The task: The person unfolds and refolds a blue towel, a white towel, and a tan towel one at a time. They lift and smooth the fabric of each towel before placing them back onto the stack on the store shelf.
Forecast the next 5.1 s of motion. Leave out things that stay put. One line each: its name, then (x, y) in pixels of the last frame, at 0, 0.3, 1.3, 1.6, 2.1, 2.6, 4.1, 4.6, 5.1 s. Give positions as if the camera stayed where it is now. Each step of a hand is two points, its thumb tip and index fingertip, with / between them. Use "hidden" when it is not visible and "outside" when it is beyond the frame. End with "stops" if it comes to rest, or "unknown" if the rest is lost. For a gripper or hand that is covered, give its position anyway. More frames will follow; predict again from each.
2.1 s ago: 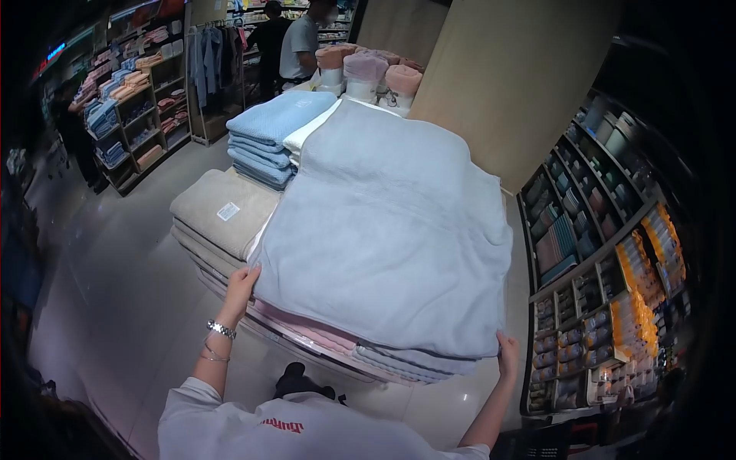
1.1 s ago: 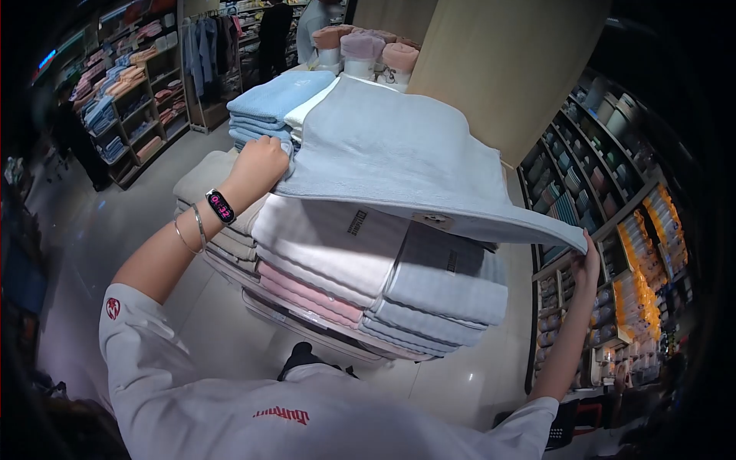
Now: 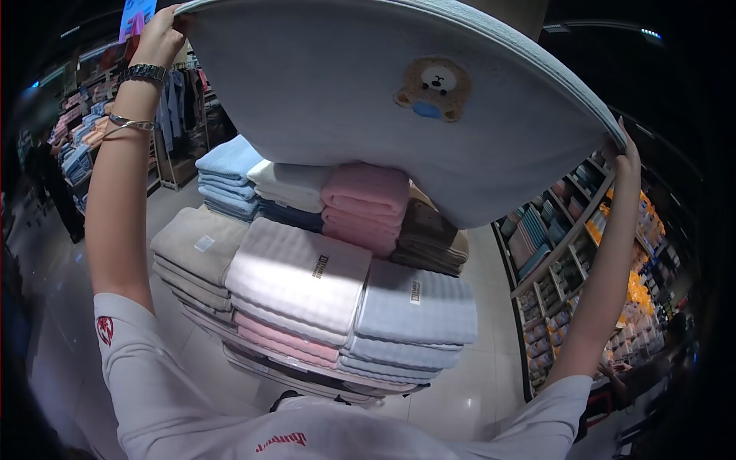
light blue towel with bear patch: (397, 98) (393, 115) (355, 143) (227, 283) (271, 370) (273, 363) (336, 285) (310, 237) (300, 226)
left hand: (177, 4)/(178, 4) (173, 13)/(178, 9) (122, 36)/(127, 26) (81, 216)/(63, 207) (121, 370)/(114, 363) (113, 341)/(108, 335) (258, 210)/(258, 210) (171, 172)/(173, 180) (174, 156)/(173, 161)
right hand: (619, 116)/(615, 121) (614, 118)/(608, 115) (679, 187)/(675, 176) (639, 347)/(641, 324) outside/(514, 452) (519, 457)/(523, 450) (451, 270)/(449, 271) (562, 285)/(562, 275) (566, 273)/(563, 269)

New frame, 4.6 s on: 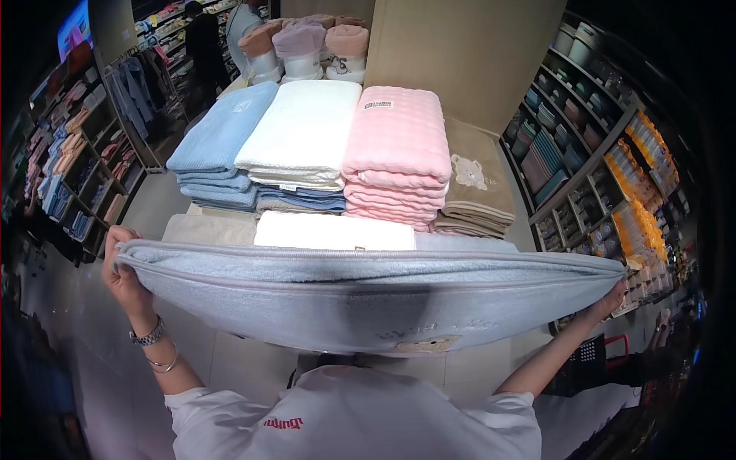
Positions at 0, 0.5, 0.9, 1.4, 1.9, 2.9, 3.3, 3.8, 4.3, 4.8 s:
light blue towel with bear patch: (368, 299) (349, 287) (335, 282) (289, 307) (332, 279) (334, 281) (271, 253) (263, 152) (336, 269) (330, 273)
left hand: (123, 261)/(134, 254) (119, 221)/(122, 222) (137, 242)/(136, 235) (92, 255)/(81, 231) (205, 195)/(203, 190) (233, 213)/(234, 211) (124, 181)/(131, 166) (84, 149)/(84, 125) (202, 311)/(206, 302) (252, 331)/(261, 312)
right hand: (620, 282)/(619, 267) (626, 271)/(622, 263) (624, 284)/(618, 273) (634, 308)/(645, 295) (511, 234)/(515, 235) (478, 243)/(482, 243) (598, 255)/(591, 252) (648, 244)/(650, 232) (489, 334)/(495, 330) (419, 349)/(425, 342)

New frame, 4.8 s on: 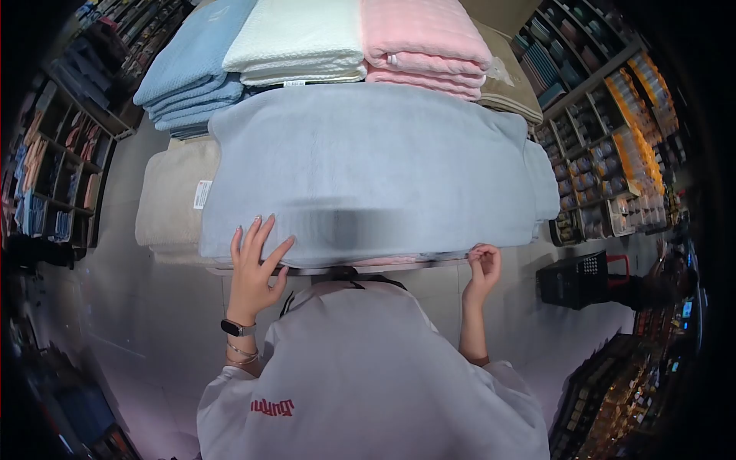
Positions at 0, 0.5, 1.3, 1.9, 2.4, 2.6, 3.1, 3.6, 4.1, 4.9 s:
light blue towel with bear patch: (368, 175) (358, 177) (373, 188) (392, 192) (391, 187) (392, 188) (416, 188) (390, 143) (366, 173) (368, 170)
left hand: (281, 268)/(290, 240) (302, 271)/(310, 247) (359, 273)/(373, 251) (341, 266)/(352, 239) (293, 278)/(280, 256) (271, 279)/(274, 271) (193, 214)/(188, 197) (177, 164)/(186, 122) (214, 255)/(210, 246) (218, 255)/(216, 236)
right hand: (473, 255)/(478, 247) (431, 252)/(426, 239) (408, 254)/(398, 240) (442, 254)/(427, 273) (529, 241)/(528, 224) (547, 235)/(550, 220) (585, 178)/(581, 159) (581, 153)/(582, 132) (550, 220)/(549, 206) (540, 228)/(543, 214)

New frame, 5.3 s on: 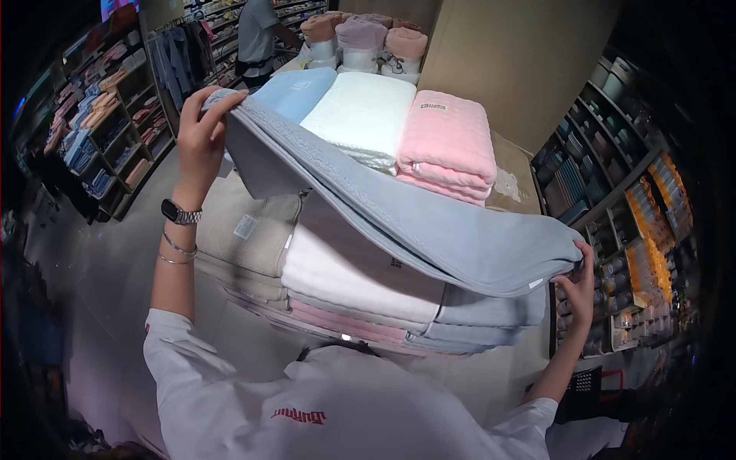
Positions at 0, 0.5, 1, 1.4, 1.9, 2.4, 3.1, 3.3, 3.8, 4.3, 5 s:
light blue towel with bear patch: (391, 213) (401, 162) (366, 194) (347, 200) (330, 205) (332, 200) (347, 259) (346, 259) (352, 261) (415, 279) (392, 259)
left hand: (221, 118)/(240, 90) (140, 61)/(145, 34) (175, 134)/(181, 120) (176, 148)/(179, 136) (145, 154)/(150, 123) (149, 117)/(161, 91) (207, 280)/(202, 276) (211, 284)/(207, 273) (213, 258)/(211, 244) (384, 338)/(421, 326) (167, 202)/(169, 189)
right hand: (557, 277)/(576, 242) (613, 227)/(619, 211) (603, 207)/(602, 193) (594, 212)/(593, 198) (622, 215)/(631, 205) (614, 211)/(617, 188) (496, 352)/(499, 346) (473, 353)/(481, 344) (496, 359)/(487, 336) (493, 348)/(486, 334) (542, 309)/(535, 300)

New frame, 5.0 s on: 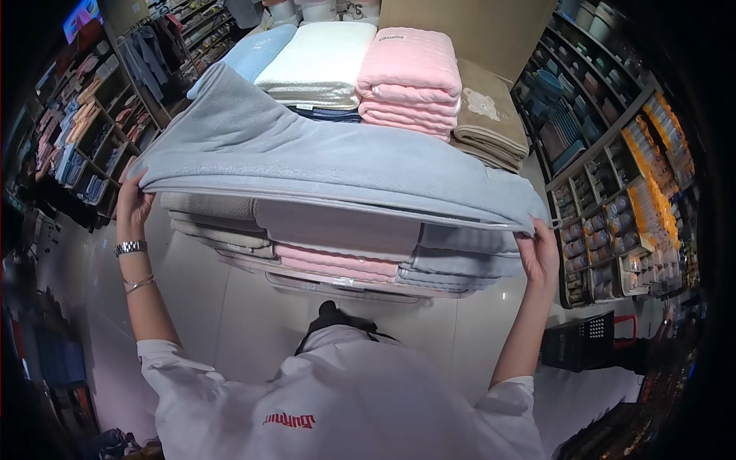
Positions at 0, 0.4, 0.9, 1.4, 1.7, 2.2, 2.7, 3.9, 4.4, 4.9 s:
light blue towel with bear patch: (345, 167) (268, 97) (190, 102) (264, 178) (256, 178) (275, 183) (265, 178) (301, 178) (287, 171) (245, 159)
left hand: (143, 165)/(144, 155) (97, 123)/(106, 115) (102, 118)/(107, 107) (165, 210)/(164, 206) (155, 202)/(159, 208) (160, 212)/(168, 214) (162, 210)/(171, 212) (267, 226)/(276, 196) (273, 243)/(289, 222) (230, 252)/(245, 240)
right hand: (533, 218)/(524, 210) (626, 116)/(617, 94) (577, 128)/(580, 112) (428, 256)/(436, 254) (454, 238)/(454, 235) (425, 261)/(424, 263) (417, 254)/(415, 250) (426, 247)/(429, 240) (395, 224)/(439, 232) (306, 98)/(316, 75)

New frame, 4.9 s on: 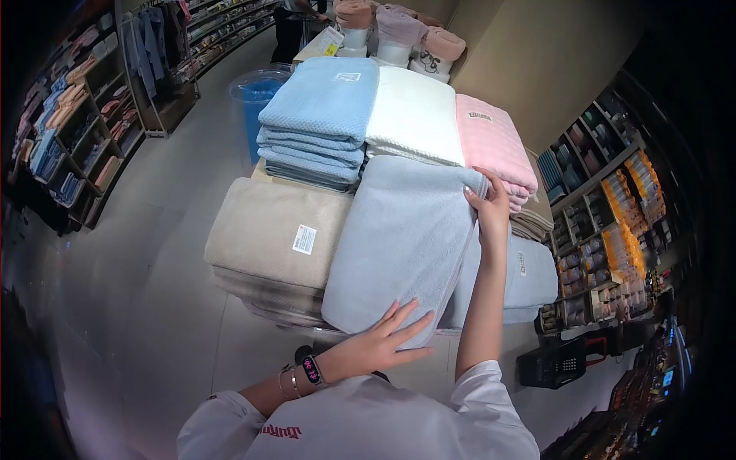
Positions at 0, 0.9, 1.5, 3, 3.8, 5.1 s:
light blue towel with bear patch: (403, 247) (426, 255) (438, 255) (444, 258) (443, 262) (441, 254)
left hand: (401, 350)/(432, 341) (403, 221)/(407, 196) (397, 203)/(400, 196) (436, 162)/(432, 162) (439, 172)/(449, 170) (430, 337)/(440, 301)
right hand: (464, 192)/(473, 170) (415, 226)/(421, 203) (435, 272)/(442, 261) (424, 314)/(437, 291) (425, 311)/(428, 319) (432, 294)/(441, 270)

